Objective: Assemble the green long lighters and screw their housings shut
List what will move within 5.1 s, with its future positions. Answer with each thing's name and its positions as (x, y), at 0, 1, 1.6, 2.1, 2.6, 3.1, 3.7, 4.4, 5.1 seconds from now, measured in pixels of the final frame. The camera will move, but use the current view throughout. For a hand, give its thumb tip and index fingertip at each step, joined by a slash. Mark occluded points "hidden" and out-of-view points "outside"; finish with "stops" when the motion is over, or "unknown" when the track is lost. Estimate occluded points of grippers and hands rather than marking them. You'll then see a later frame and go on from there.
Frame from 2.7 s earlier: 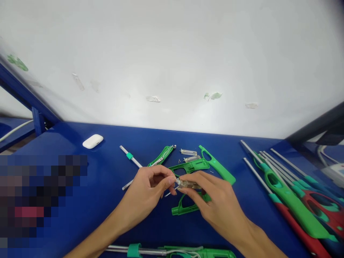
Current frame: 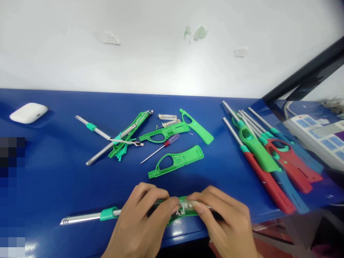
left hand: (167, 205)/(182, 206) (161, 208)/(179, 201) (162, 205)/(179, 205) (160, 206)/(178, 205) (160, 206)/(178, 206) (167, 207)/(181, 208) (171, 206)/(181, 209) (145, 224)/(168, 207) (146, 226)/(162, 211)
right hand: (195, 198)/(189, 208) (195, 193)/(210, 222) (193, 193)/(211, 223) (192, 194)/(210, 223) (192, 195)/(204, 223) (193, 195)/(206, 225) (188, 213)/(189, 204) (200, 207)/(188, 196) (204, 207)/(187, 197)

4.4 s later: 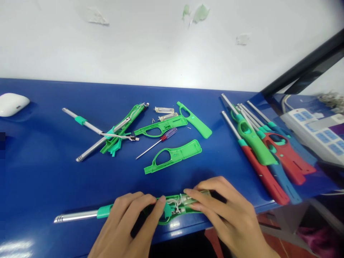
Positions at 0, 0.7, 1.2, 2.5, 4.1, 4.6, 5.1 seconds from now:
green long lighter body with metal tube: (148, 209) (148, 209) (147, 213) (146, 216) (146, 208) (142, 206) (142, 206)
clear lighter fuel tank: (196, 197) (195, 198) (195, 198) (194, 206) (190, 198) stops
left hand: (141, 220)/(164, 202) (142, 223)/(159, 206) (155, 221)/(163, 207) (147, 218)/(158, 210) (169, 234)/(180, 211) (115, 217)/(95, 170) (92, 205)/(100, 188)
right hand: (197, 202)/(185, 192) (201, 201)/(184, 193) (202, 200)/(184, 193) (205, 210)/(185, 200) (202, 215)/(197, 204) (198, 163)/(198, 141) (183, 172)/(180, 153)

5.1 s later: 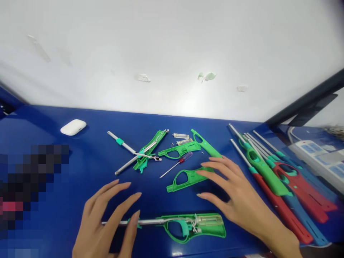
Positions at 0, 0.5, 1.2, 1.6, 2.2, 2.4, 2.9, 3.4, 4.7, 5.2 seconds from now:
green long lighter body with metal tube: (164, 222) (163, 222) (168, 223) (167, 223) (164, 224) (164, 223) (163, 225) (163, 222) (160, 210) (157, 208)
green housing cover half: (191, 178) (192, 184) (199, 224) (198, 227) (193, 225) (193, 224) (193, 225) (194, 224) (182, 208) (180, 207)
left hand: (130, 212)/(139, 197) (138, 220)/(153, 208) (159, 222)/(167, 210) (157, 224)/(160, 215) (152, 228)/(160, 220) (146, 228)/(162, 218) (139, 230)/(164, 218) (143, 227)/(164, 217) (177, 223)/(179, 204) (177, 217)/(179, 193)
right hand: (201, 192)/(197, 174) (203, 189)/(195, 176) (223, 228)/(204, 206) (210, 240)/(197, 208) (202, 237)/(190, 212) (203, 236)/(191, 209) (203, 230)/(192, 205) (201, 235)/(194, 203) (199, 213)/(189, 192) (203, 151)/(205, 152)

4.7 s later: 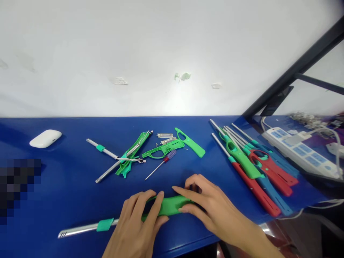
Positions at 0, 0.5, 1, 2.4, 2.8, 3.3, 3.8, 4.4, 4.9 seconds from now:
tiny metal screw: (186, 149) hidden hidden (197, 179) (197, 188) (190, 192) hidden hidden hidden
left hand: (161, 221)/(165, 203) (161, 216)/(164, 192) (161, 216)/(162, 193) (162, 218)/(163, 194) (163, 215)/(163, 192) (160, 216)/(163, 197) (159, 217)/(162, 201) (158, 215)/(163, 202) (159, 216)/(163, 197)
right hand: (183, 208)/(173, 189) (187, 149)/(189, 149) (194, 159)/(195, 157) (192, 170)/(193, 171) (196, 177)/(190, 176) (196, 193)/(198, 205) (188, 195)/(194, 207) (187, 205)/(206, 207) (175, 160)/(171, 153)

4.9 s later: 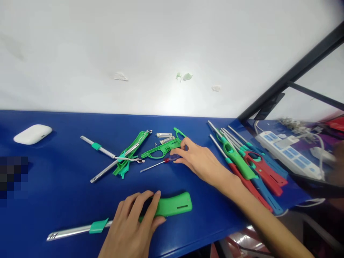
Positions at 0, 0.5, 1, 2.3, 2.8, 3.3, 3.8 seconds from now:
small screwdriver with red and purple handle: (163, 162) (212, 165) hidden (200, 209) (201, 205) (202, 200) (203, 196)
left hand: (159, 218)/(162, 197) (159, 215)/(161, 194) (157, 220)/(161, 199) (154, 218)/(160, 202) (155, 215)/(159, 207) (157, 215)/(162, 193) (156, 220)/(162, 201)
right hand: (175, 160)/(171, 153) (212, 165)/(212, 160) unknown

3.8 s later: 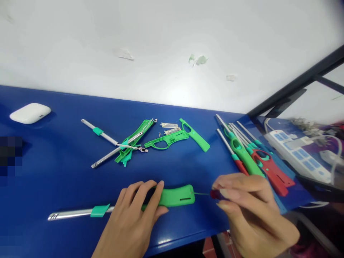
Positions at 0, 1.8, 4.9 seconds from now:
small screwdriver with red and purple handle: (216, 194) (225, 198) hidden
left hand: (158, 211)/(164, 192) (162, 207)/(166, 184) (164, 209)/(166, 183)
right hand: (224, 196)/(228, 194) (239, 205)/(228, 192) unknown

